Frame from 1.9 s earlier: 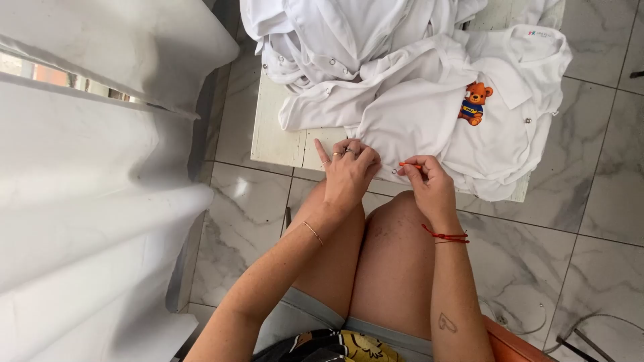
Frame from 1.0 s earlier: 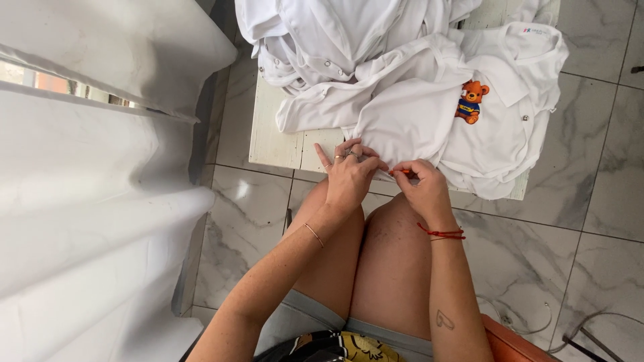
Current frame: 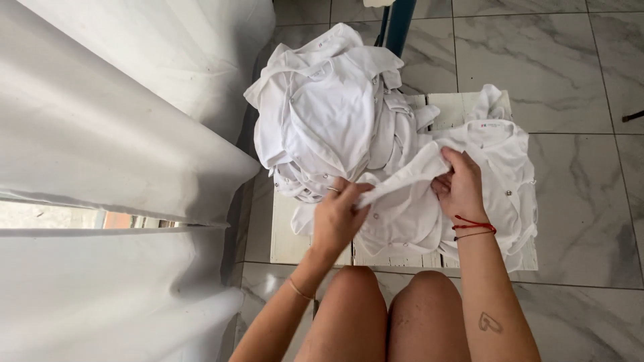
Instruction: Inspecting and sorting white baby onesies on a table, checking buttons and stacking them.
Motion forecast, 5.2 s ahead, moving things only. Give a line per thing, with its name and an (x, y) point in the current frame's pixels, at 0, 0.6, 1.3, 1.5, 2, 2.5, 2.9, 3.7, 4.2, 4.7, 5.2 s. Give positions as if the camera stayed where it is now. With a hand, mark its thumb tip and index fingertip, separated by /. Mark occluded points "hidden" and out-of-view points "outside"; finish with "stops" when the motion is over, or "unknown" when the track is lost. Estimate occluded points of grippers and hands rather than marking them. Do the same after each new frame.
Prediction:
white baby onesie: (397, 196) (313, 126) stops
white baby onesie with bear print: (498, 181) (498, 181) (492, 195) (469, 176) (422, 198) (420, 196) (421, 202) stops
left hand: (369, 206)/(372, 188) (411, 198)/(417, 193) (492, 210)/(480, 205) (403, 149)/(415, 148) (314, 186)/(298, 177) (395, 226)/(377, 217) (380, 239)/(366, 234) (384, 243)/(391, 247) (391, 261)/(387, 253) (396, 285)/(397, 251) (397, 262)/(394, 257)
right hand: (441, 147)/(446, 159) (520, 197)/(518, 193) (544, 222)/(535, 227) (514, 205)/(520, 222) (454, 231)/(461, 236) (451, 245)/(460, 244) (450, 247)/(462, 248) (444, 270)/(437, 255) (416, 287)/(411, 263) (407, 264)/(404, 258) (410, 263)/(409, 256)

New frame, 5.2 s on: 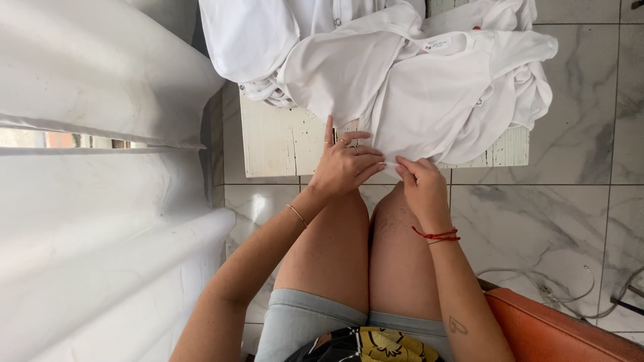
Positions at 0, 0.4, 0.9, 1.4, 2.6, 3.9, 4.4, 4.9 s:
small orange tool: hidden hidden (423, 164) (396, 160) (410, 160) (413, 166) (407, 167) (452, 145)
left hand: (385, 163)/(381, 159) (380, 158)/(374, 156) (379, 162)/(373, 158) (379, 161)/(373, 162) (379, 155)/(375, 154) (387, 159)/(388, 169) (385, 159)/(386, 162) (383, 150)/(389, 153)
right hand: (398, 165)/(397, 158) (392, 168)/(399, 166) (419, 177)/(431, 152) (389, 160)/(388, 156) (406, 159)/(404, 156) (405, 167)/(405, 163) (403, 165)/(403, 163) (461, 137)/(452, 133)

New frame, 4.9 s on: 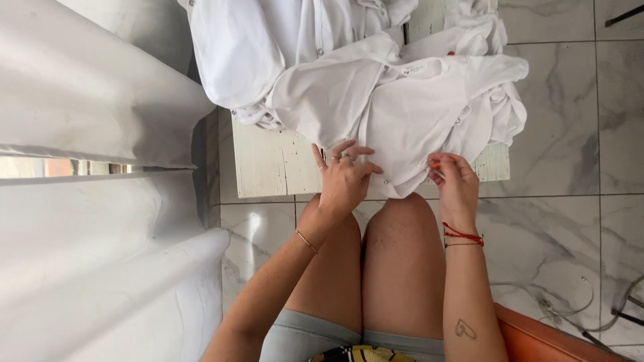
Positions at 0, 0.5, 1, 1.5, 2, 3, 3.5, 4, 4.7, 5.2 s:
white baby onesie with bear print: (394, 116) (401, 118) (443, 128) outside (262, 10) stops
white baby onesie with bear print: hidden hidden (443, 40) (443, 40) (466, 91) (398, 163) (354, 134) (360, 133) (355, 137) (367, 138)
small orange tool: (434, 164) (434, 107) (435, 19) outside hidden hidden hidden hidden hidden hidden
left hand: (369, 170)/(375, 173) (384, 70)/(381, 69) (358, 91)/(365, 89) outside (450, 139)/(450, 110) (179, 117)/(173, 119) (256, 108)/(269, 101) (386, 184)/(383, 179) (337, 121)/(344, 125) (350, 149)/(345, 135)
right hand: (441, 156)/(433, 153) (462, 86)/(468, 106) (527, 112)/(509, 96) outside (493, 130)/(493, 130) (512, 150)/(538, 122) (442, 98)/(460, 85) (415, 132)/(433, 126) (407, 130)/(406, 128) (431, 140)/(438, 143)

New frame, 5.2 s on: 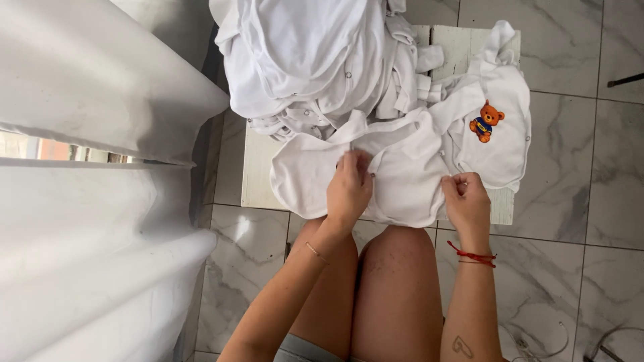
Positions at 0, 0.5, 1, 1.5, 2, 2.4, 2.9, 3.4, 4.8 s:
white baby onesie with bear print: (387, 171) (405, 177) (413, 193) (414, 248) (446, 287) (429, 186) (422, 163) (425, 158) (416, 165)
small orange tool: hidden (468, 208) (470, 203) (475, 193) (599, 256) (523, 132) hidden hidden hidden
left hand: (365, 176)/(362, 161) (431, 118)/(422, 119) (426, 168)/(418, 157) (429, 218)/(418, 194) (370, 237)/(375, 211) (377, 102)/(383, 106) (403, 156)/(395, 138) (400, 133)/(399, 124) (392, 202)/(389, 197)
right hand: (446, 179)/(451, 182) (450, 191)/(456, 192) (443, 169)/(463, 138) (431, 182)/(444, 178) (543, 222)/(564, 228) (500, 114)/(515, 117) (471, 154)/(502, 139) (527, 153)/(536, 131) (423, 220)/(424, 210)

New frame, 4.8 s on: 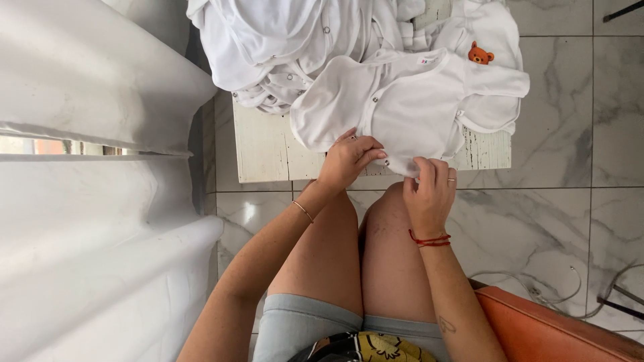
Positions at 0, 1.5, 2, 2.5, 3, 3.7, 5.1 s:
white baby onesie with bear print: (402, 111) (407, 110) (407, 110) (407, 112) (416, 119) (420, 107) (423, 86)
small orange tool: hidden (405, 194) (411, 183) (414, 182) (445, 153) (490, 111) (449, 156)
left hand: (385, 155)/(381, 151) (381, 168)/(374, 165) (382, 173)/(376, 170) (380, 167)/(374, 166) (440, 103)/(443, 76) (437, 58)/(424, 11) (417, 155)/(410, 148)
right hand: (417, 169)/(417, 158) (390, 180)/(398, 166) (394, 171)/(395, 171) (397, 171)/(404, 176) (431, 148)/(439, 159) (471, 100)/(474, 101) (426, 153)/(433, 147)

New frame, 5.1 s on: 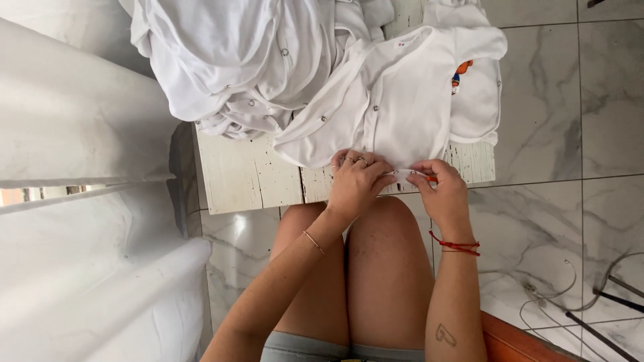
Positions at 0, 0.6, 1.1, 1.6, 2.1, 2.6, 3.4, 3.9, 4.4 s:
small orange tool: (430, 178) (415, 170) (405, 175) (424, 164) (420, 169) (427, 169) (415, 176) (471, 155) hidden
left hand: (396, 179)/(388, 172) (390, 178)/(385, 174) (391, 181)/(386, 174) (390, 182)/(385, 176) (396, 176)/(385, 174) (395, 175)/(385, 173) (396, 175)/(396, 175) (387, 166)/(383, 158) (380, 92)/(387, 73)
right hand: (405, 176)/(412, 169) (419, 173)/(411, 160) (398, 174)/(398, 171) (424, 166)/(422, 163) (422, 168)/(419, 167) (426, 166)/(423, 165) (420, 171)/(417, 175) (479, 157)/(476, 155) (446, 75)/(465, 13)

